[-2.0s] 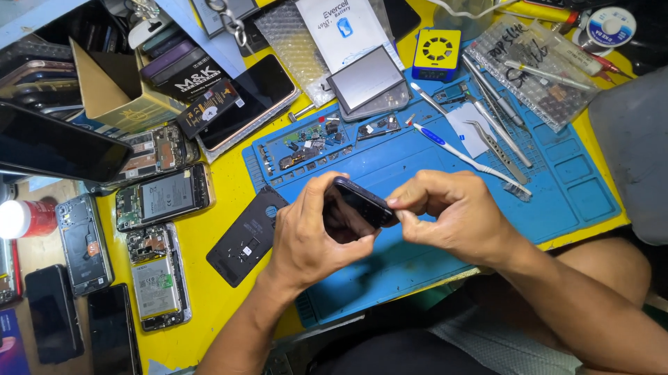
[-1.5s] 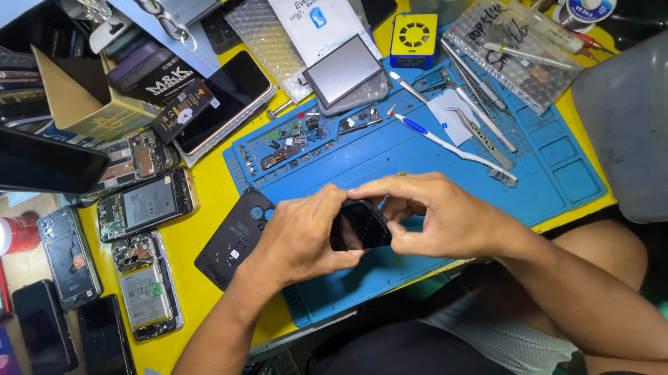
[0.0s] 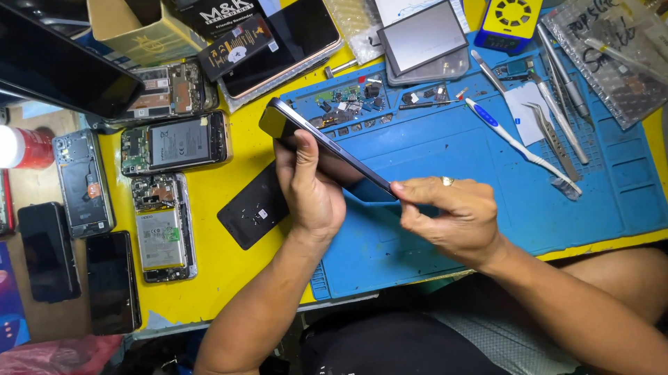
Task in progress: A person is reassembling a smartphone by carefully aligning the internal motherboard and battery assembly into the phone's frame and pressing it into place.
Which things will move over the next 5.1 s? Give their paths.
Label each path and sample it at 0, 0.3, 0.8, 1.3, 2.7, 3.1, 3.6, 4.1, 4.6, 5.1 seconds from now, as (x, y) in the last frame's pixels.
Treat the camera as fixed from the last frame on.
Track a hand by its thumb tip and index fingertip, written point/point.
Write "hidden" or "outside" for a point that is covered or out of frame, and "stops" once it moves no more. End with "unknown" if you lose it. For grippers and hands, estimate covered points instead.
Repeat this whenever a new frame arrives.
smartphone body with motherboard, battery and screen: (329, 158) (340, 163) (358, 166) (386, 183) (416, 208) (404, 205) (394, 206) (394, 207) (396, 208) (410, 162)
dark phone frame: (334, 149) (350, 154) (375, 157) (406, 172) (417, 197) (401, 192) (395, 201) (395, 200) (397, 205) (416, 169)
left hand: (299, 129)/(300, 124) (330, 137)/(314, 123) (358, 149)/(347, 124) (405, 182)/(387, 139) (405, 231)/(399, 190) (387, 231)/(379, 183) (385, 228)/(362, 210) (384, 229)/(362, 206) (386, 231)/(367, 212) (401, 191)/(378, 142)
right hand: (405, 196)/(398, 194) (402, 201)/(384, 182) (406, 199)/(394, 186) (423, 188)/(424, 144) (440, 199)/(421, 180) (445, 194)/(433, 183) (458, 205)/(438, 199) (456, 203)/(439, 198) (456, 207)/(441, 206) (411, 185)/(458, 215)

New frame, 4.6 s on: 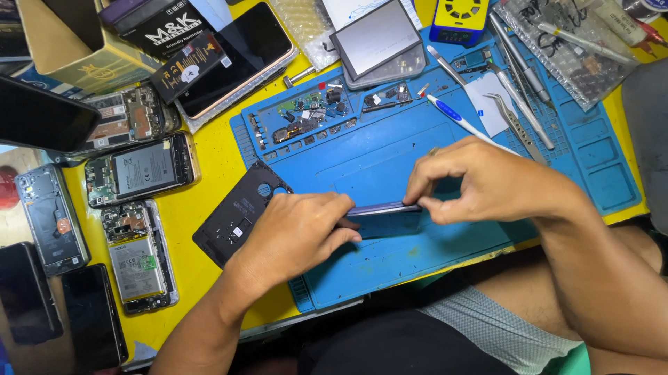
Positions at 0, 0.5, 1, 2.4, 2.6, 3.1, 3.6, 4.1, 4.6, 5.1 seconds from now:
smartphone body with motherboard, battery and screen: (367, 214) (375, 166) (377, 154) (354, 182) (356, 187) (380, 183) (368, 188) (369, 190) (371, 187) (355, 181)
dark phone frame: (367, 210) (379, 175) (388, 173) (368, 186) (371, 190) (404, 185) (411, 189) (412, 191) (412, 187) (423, 178)
left hand: (361, 236)/(340, 220) (366, 198)/(341, 149) (381, 224)/(358, 159) (352, 189)/(358, 150) (355, 199)/(367, 156) (390, 221)/(368, 161) (392, 243)/(365, 180) (392, 246)/(366, 183) (389, 243)/(365, 179) (361, 193)/(364, 159)
right hand: (425, 207)/(409, 207) (380, 189)/(429, 214) (399, 178)/(390, 177) (380, 197)/(370, 181) (385, 191)/(383, 181) (404, 193)/(430, 120) (393, 207)/(407, 172) (392, 213)/(408, 176) (400, 193)/(406, 160) (421, 131)/(415, 96)

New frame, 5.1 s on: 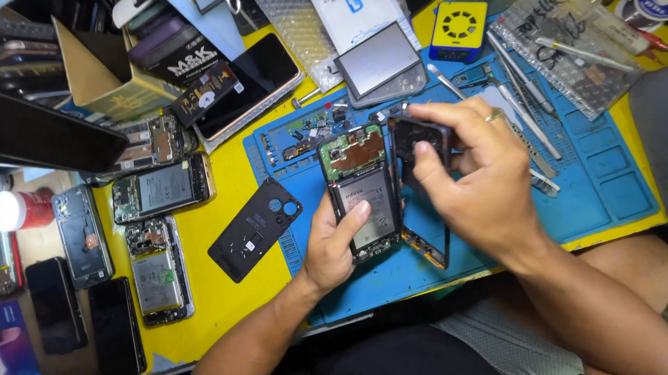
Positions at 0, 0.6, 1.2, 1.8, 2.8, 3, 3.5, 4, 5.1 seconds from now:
smartphone body with motherboard, battery and screen: (361, 194) (348, 201) (347, 202) (346, 202) (370, 209) (371, 209) (340, 190) (337, 182) (364, 152)
dark phone frame: (423, 190) (428, 191) (411, 172) stops
left hand: (366, 206)/(369, 172) (342, 212)/(365, 174) (348, 226)/(362, 199) (352, 223)/(376, 203) (370, 234)/(380, 207) (367, 234)/(377, 206) (338, 204)/(346, 179) (313, 192)/(331, 169) (351, 165)/(363, 147)
right hand: (421, 144)/(414, 111) (416, 153)/(412, 116) (397, 214)/(394, 200) (392, 216)/(394, 206) (407, 193)/(406, 182) (403, 202)/(402, 183) (383, 226)/(376, 182) (392, 232)/(381, 205) (421, 194)/(420, 174)

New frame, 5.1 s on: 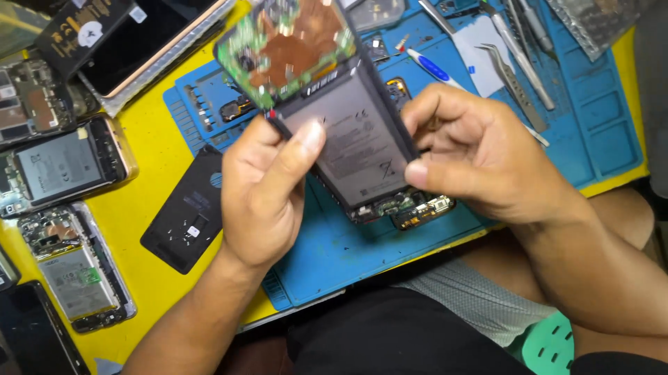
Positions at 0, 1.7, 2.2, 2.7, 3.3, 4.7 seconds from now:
smartphone body with motherboard, battery and screen: (329, 115) (343, 237) (350, 235) (347, 235) (347, 235) (364, 222)
dark phone frame: (409, 156) hidden (415, 93) (331, 164) (314, 177) (323, 176)
left hand: (312, 134)/(326, 107) (346, 231)/(351, 207) (351, 229)/(348, 202) (337, 223)/(334, 208) (339, 207)/(335, 206) (355, 226)/(348, 231)

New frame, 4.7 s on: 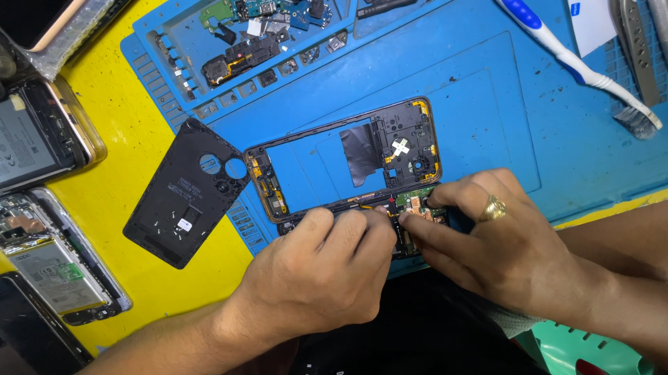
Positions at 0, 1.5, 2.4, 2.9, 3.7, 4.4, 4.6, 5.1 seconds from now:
smartphone body with motherboard, battery and screen: (395, 221) (353, 249) (355, 240) (347, 247) (342, 248) (290, 233) (298, 243) (375, 190)
dark phone frame: (342, 160) (367, 239) (371, 232) (363, 238) (359, 238) (265, 209) (290, 214) (361, 175)
left hand: (388, 235)/(374, 233) (310, 299)/(281, 225) (307, 278)/(294, 242) (290, 274)/(299, 254) (294, 277)/(296, 243) outside/(258, 49) (345, 271)/(310, 46) (462, 214)/(430, 67)
right hand: (421, 242)/(408, 218) (456, 255)/(435, 242) (448, 263)/(432, 248) (442, 264)/(429, 251) (406, 258)/(385, 237) (363, 196)/(343, 190) (363, 203)/(336, 146) (377, 234)/(383, 115)

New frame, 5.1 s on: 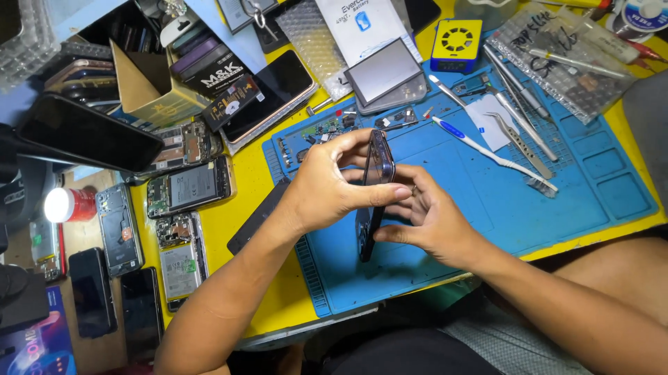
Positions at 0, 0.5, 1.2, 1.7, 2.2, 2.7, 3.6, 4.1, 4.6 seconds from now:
smartphone body with motherboard, battery and screen: (373, 196) (373, 195) (366, 203) (363, 207) (385, 185) (381, 185) (368, 191) (375, 187) (373, 184)
dark phone frame: (368, 194) (368, 193) (359, 196) (350, 204) (370, 173) (365, 175) stops
left hand: (402, 192)/(392, 144) (398, 193)/(385, 136) (386, 234)/(371, 149) (384, 263)/(366, 156) (341, 231)/(342, 170) (340, 216)/(336, 185) (332, 198)/(336, 167) (346, 217)/(329, 182) (342, 218)/(334, 185)
right hand: (379, 236)/(383, 174) (380, 235)/(384, 169) (373, 254)/(381, 181) (374, 253)/(386, 182) (395, 208)/(436, 162) (396, 199)/(431, 172) (392, 208)/(412, 182) (391, 211)/(424, 166) (386, 211)/(424, 169)

